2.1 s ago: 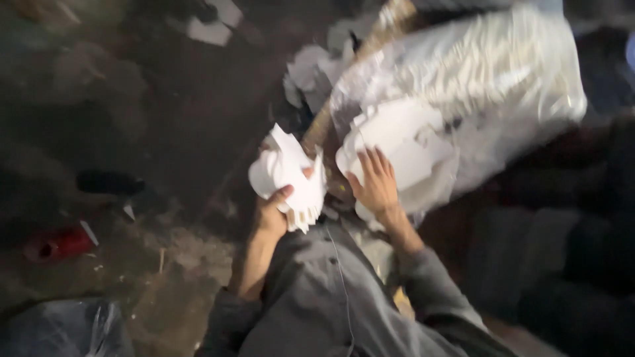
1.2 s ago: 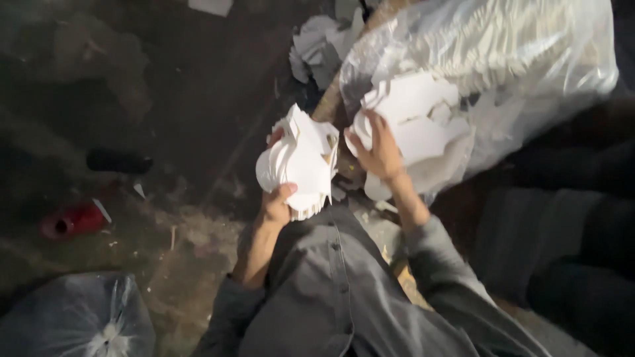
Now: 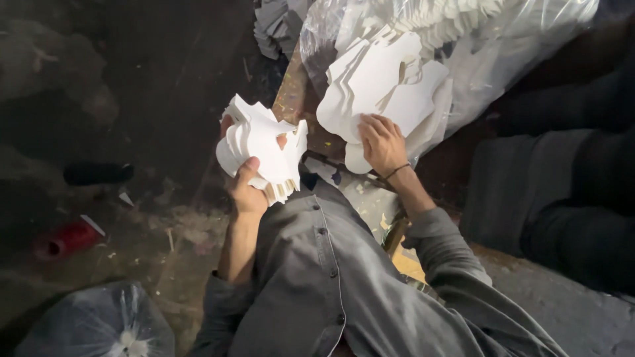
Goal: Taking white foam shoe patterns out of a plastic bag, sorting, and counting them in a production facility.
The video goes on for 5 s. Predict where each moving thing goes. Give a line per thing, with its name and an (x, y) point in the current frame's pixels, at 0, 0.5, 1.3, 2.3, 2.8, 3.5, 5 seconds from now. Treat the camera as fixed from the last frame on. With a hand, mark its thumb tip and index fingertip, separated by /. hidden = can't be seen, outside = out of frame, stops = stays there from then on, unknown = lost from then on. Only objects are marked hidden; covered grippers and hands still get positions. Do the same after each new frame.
stack of white foam shoe patterns: (262, 147) (272, 147) (272, 148) (254, 147) (264, 147) (270, 155) (288, 166)
white foam shoe pattern: hidden hidden hidden hidden (384, 88) (432, 117) hidden
left hand: (254, 162)/(229, 116) (265, 163)/(242, 113) (263, 167)/(245, 122) (228, 168)/(238, 121) (241, 161)/(241, 112) (247, 170)/(244, 127) (274, 182)/(281, 155)
right hand: (361, 134)/(359, 124) (395, 110)/(391, 111) (346, 132)/(347, 113) (354, 138)/(356, 111) (407, 141)/(404, 135) (496, 103)/(486, 89) (333, 117)/(328, 98)

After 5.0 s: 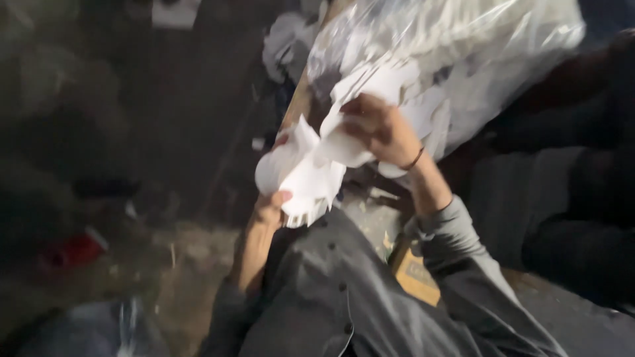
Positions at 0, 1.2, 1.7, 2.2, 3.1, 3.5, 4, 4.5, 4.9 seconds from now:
stack of white foam shoe patterns: (300, 176) (287, 166) (287, 160) (283, 172) (284, 164) (287, 164) (275, 157) (283, 164) (280, 174)
white foam shoe pattern: hidden (389, 106) (389, 106) (389, 106) (381, 113) (452, 94) hidden hidden hidden
white foam shoe pattern: hidden hidden hidden hidden hidden hidden (381, 111) (380, 117) (310, 168)
left hand: (287, 191)/(293, 165) (276, 176)/(266, 130) (281, 173)/(290, 151) (283, 187)/(265, 143) (286, 180)/(264, 131) (293, 179)/(269, 129) (256, 177)/(272, 143) (284, 181)/(262, 132) (281, 200)/(269, 137)
right hand: (348, 129)/(343, 111) (403, 113)/(389, 87) (395, 68)/(381, 35) (393, 61)/(388, 19) (417, 112)/(417, 117) (438, 146)/(428, 136) (361, 173)/(351, 146) (378, 160)/(369, 144) (301, 184)/(293, 133)

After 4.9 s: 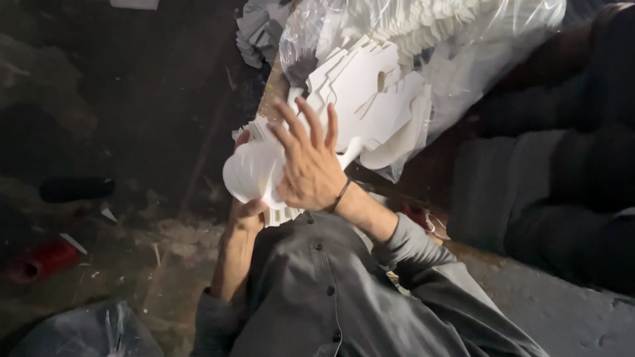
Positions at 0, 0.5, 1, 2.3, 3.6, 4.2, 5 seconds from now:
stack of white foam shoe patterns: (260, 173) (254, 164) (263, 156) (269, 171) (251, 168) (259, 169) (244, 168)
white foam shoe pattern: hidden (365, 98) (340, 127) hidden hidden hidden hidden
white foam shoe pattern: hidden hidden hidden hidden (348, 97) (288, 147) hidden
left hand: (262, 202)/(248, 132) (247, 182)/(251, 147) (272, 185)/(242, 127) (252, 198)/(255, 144) (217, 189)/(228, 138) (204, 173)/(244, 144) (172, 183)/(217, 135)
right hand: (283, 182)/(273, 128) (318, 171)/(309, 151) (332, 171)/(335, 145) (311, 166)/(313, 126) (317, 150)/(312, 133) (270, 180)/(267, 168) (354, 123)/(352, 112)

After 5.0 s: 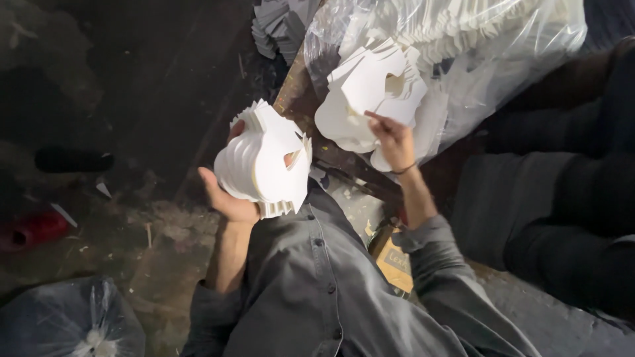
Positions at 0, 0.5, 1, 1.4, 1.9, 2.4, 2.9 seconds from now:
stack of white foam shoe patterns: (264, 160) (266, 156) (268, 161) (269, 160) (264, 164) (284, 160) (299, 173)
white foam shoe pattern: (367, 94) (450, 89) hidden hidden hidden hidden hidden
white foam shoe pattern: hidden hidden (371, 100) (322, 133) hidden hidden hidden
white foam shoe pattern: hidden hidden hidden hidden (375, 104) (337, 135) hidden
left hand: (195, 167)/(240, 125) (206, 163)/(246, 124) (199, 164)/(245, 128) (207, 161)/(253, 126) (192, 168)/(241, 131) (224, 163)/(267, 126) (238, 170)/(288, 141)
right hand: (369, 127)/(367, 117) (460, 103)/(445, 105) (331, 153)/(333, 125) (341, 156)/(336, 145) (344, 155)/(336, 133) (309, 177)/(306, 167) (324, 164)/(326, 137)

